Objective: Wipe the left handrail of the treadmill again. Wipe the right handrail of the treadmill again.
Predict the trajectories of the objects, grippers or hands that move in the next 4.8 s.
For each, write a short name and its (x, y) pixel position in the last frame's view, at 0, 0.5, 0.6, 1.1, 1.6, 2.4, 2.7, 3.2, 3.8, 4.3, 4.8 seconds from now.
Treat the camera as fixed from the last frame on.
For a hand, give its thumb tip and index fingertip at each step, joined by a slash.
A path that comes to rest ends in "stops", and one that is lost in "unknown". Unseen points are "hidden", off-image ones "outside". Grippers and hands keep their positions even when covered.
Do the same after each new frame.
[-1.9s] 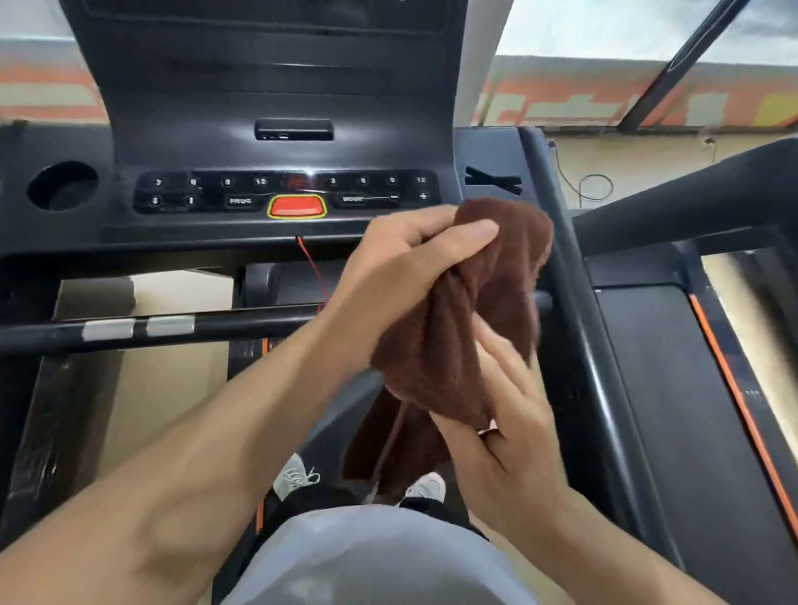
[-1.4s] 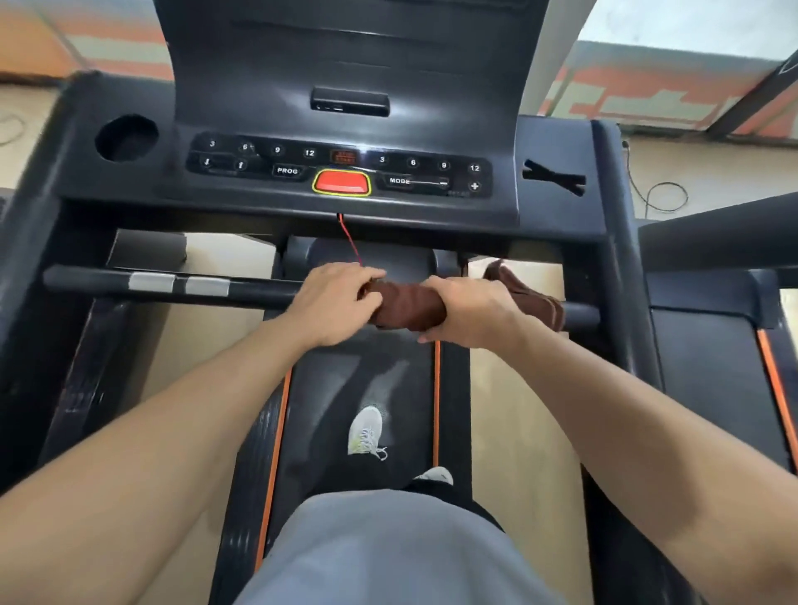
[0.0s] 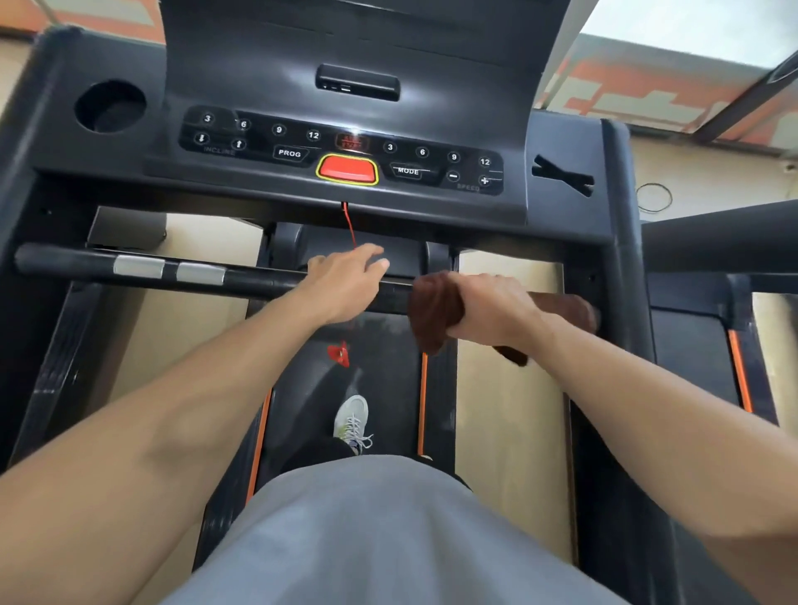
brown cleaning cloth: (455, 312) (521, 313) (529, 318) (621, 424) (652, 590) outside outside (634, 584) (608, 274) (600, 230) (609, 181)
left hand: (379, 256)/(380, 248) (450, 269)/(443, 267) (495, 274)/(491, 277) (607, 402)/(584, 402) (693, 556)/(678, 543) outside outside (626, 537)/(617, 500) (602, 222)/(617, 204) (598, 144)/(593, 127) (591, 113)/(585, 108)
right hand: (440, 321)/(445, 291) (544, 334)/(538, 295) (541, 348)/(539, 292) (681, 516)/(630, 446) outside/(675, 587) outside outside (603, 578)/(689, 549) (591, 271)/(617, 223) (586, 183)/(593, 154) (551, 171)/(547, 140)

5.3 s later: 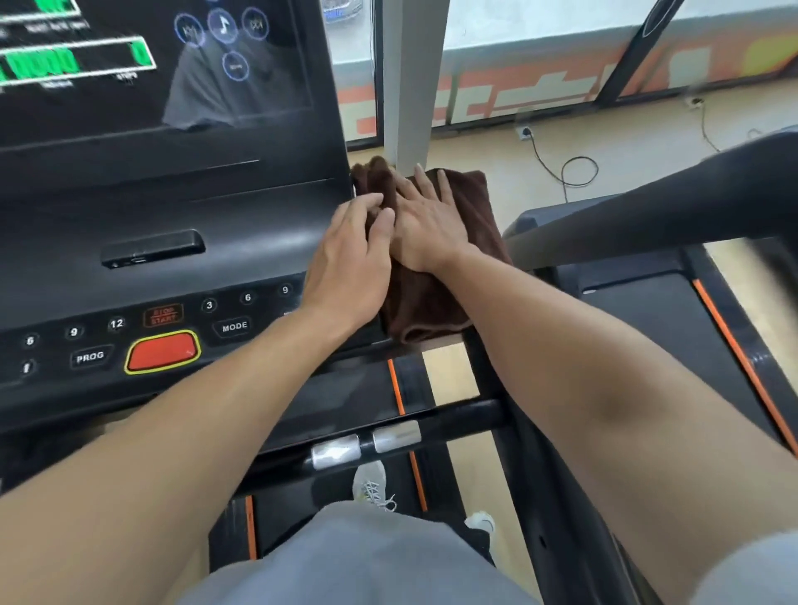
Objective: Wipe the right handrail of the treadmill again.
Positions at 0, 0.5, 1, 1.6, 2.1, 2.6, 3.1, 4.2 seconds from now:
brown cleaning cloth: (430, 256) (505, 337) (519, 413) (500, 386) outside outside outside outside
left hand: (382, 208)/(379, 191) (481, 254)/(468, 233) (484, 291)/(471, 258) (475, 278)/(472, 256) (588, 554)/(588, 502) outside outside outside
right hand: (377, 216)/(376, 182) (480, 312)/(492, 296) (497, 395)/(550, 355) (471, 379)/(511, 314) outside/(617, 558) outside outside outside

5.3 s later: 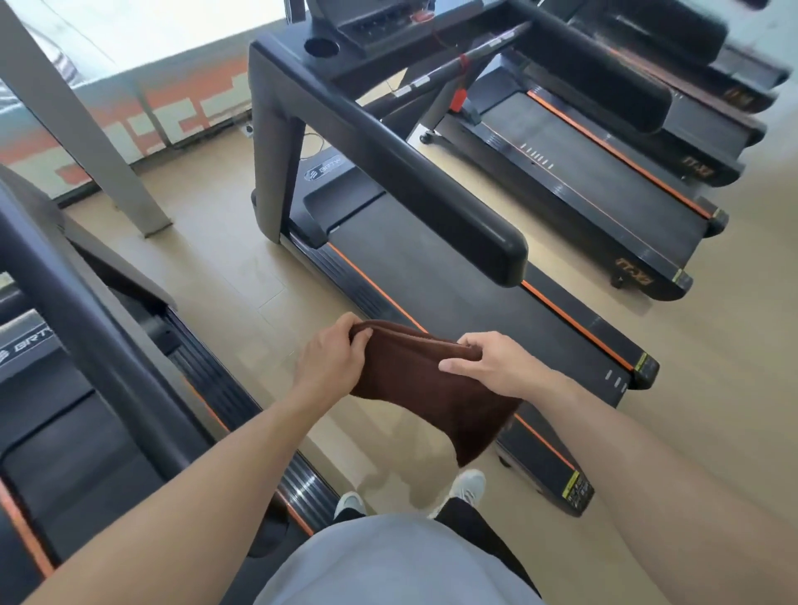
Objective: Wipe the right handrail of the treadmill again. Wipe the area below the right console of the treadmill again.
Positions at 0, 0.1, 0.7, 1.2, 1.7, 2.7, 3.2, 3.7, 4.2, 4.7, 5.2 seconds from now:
brown cleaning cloth: (426, 384) (412, 373) (477, 188) (445, 132) (390, 142) (304, 68) (330, 57) (340, 73) (342, 75) (341, 73) (320, 53)
left hand: (364, 325)/(361, 334) (353, 306)/(352, 319) (421, 171)/(428, 190) (527, 104)/(513, 125) (417, 160)/(372, 153) (291, 42)/(269, 36) (351, 39)/(328, 54) (335, 75)/(310, 72) (329, 68)/(297, 83) (329, 62)/(298, 81) (296, 61)/(293, 96)
right hand: (438, 363)/(454, 366) (444, 366)/(450, 351) (501, 167)/(512, 166) (457, 87)/(459, 77) (398, 135)/(379, 129) outside (352, 1)/outside (340, 72)/(320, 53) (338, 76)/(330, 65) (327, 55)/(324, 61) (305, 57)/(279, 41)

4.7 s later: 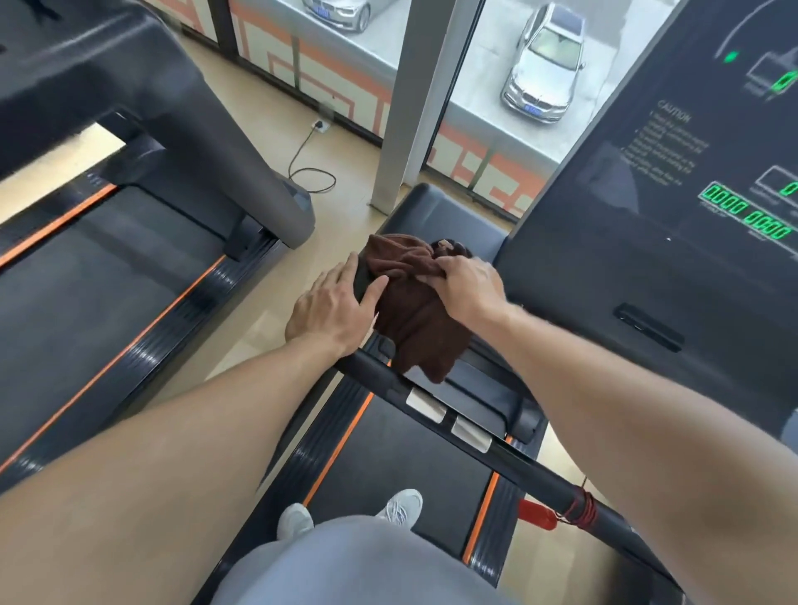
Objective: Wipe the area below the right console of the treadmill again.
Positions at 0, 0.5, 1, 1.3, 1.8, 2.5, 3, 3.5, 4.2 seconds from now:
brown cleaning cloth: (415, 299) (438, 261) (419, 233) (430, 228) (448, 273) (453, 279) (425, 228) (423, 222) (432, 217)
left hand: (383, 277)/(352, 249) (385, 236)/(359, 253) (384, 230)/(366, 254) (385, 221)/(367, 250) (380, 225)/(362, 252) (392, 229)/(362, 251) (368, 227)/(362, 249) (367, 227)/(362, 253) (385, 223)/(363, 249)
right hand: (416, 271)/(425, 271) (402, 245)/(423, 207) (400, 191)/(402, 184) (393, 220)/(407, 189) (429, 291)/(435, 286) (447, 277)/(436, 287) (402, 227)/(409, 203) (386, 219)/(386, 205) (481, 147)/(483, 143)

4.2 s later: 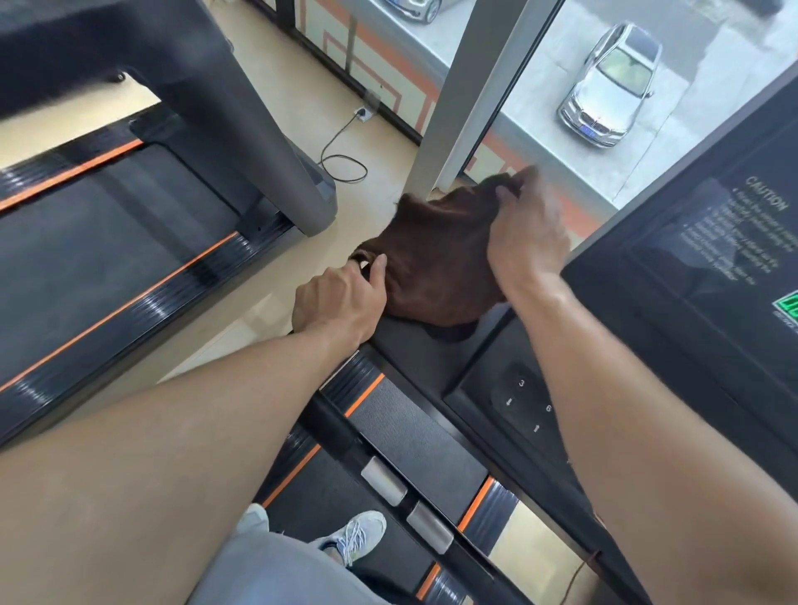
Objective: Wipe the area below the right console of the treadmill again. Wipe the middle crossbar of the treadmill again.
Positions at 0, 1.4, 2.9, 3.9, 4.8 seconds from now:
brown cleaning cloth: (439, 256) (429, 257) (342, 468) (348, 461) (456, 540)
left hand: (382, 255)/(355, 276) (364, 256)/(353, 272) (279, 531)/(295, 452) (287, 524)/(311, 438) (433, 538)/(458, 499)
right hand: (511, 187)/(515, 182) (415, 224)/(409, 224) (311, 454)/(335, 417) (319, 436)/(339, 430) (448, 566)/(469, 530)

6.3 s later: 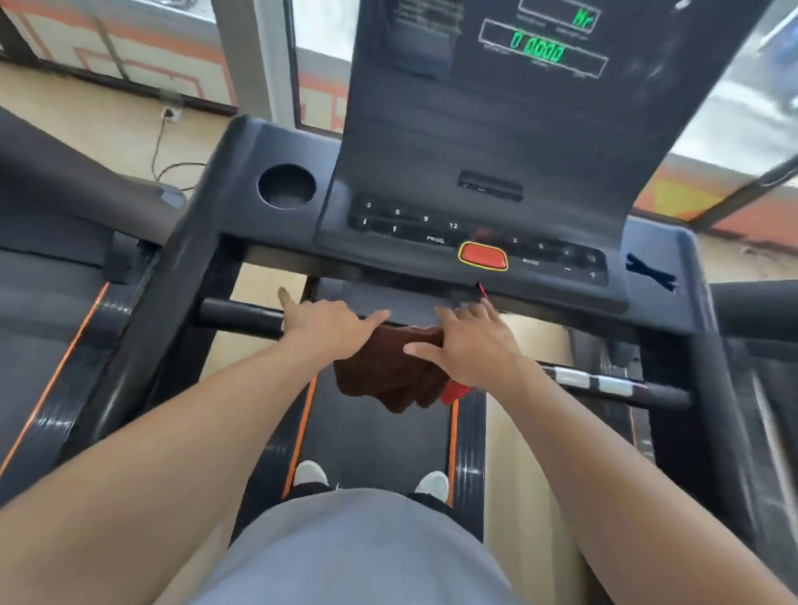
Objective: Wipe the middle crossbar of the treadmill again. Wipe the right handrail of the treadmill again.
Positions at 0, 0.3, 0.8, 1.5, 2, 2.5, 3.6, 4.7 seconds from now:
brown cleaning cloth: (393, 365) (400, 349) (605, 393) (581, 387) (574, 392) (537, 378) (634, 395) outside
left hand: (385, 311)/(333, 328) (389, 308)/(378, 319) (576, 307)/(565, 303) (492, 359)/(484, 336) (478, 342)/(454, 314) (478, 342)/(454, 336) (612, 368)/(583, 358) outside
right hand: (407, 347)/(442, 316) (415, 349)/(421, 325) (635, 382)/(650, 340) (525, 385)/(534, 364) (565, 396)/(565, 377) (523, 390)/(525, 366) (653, 418)/(663, 367) outside

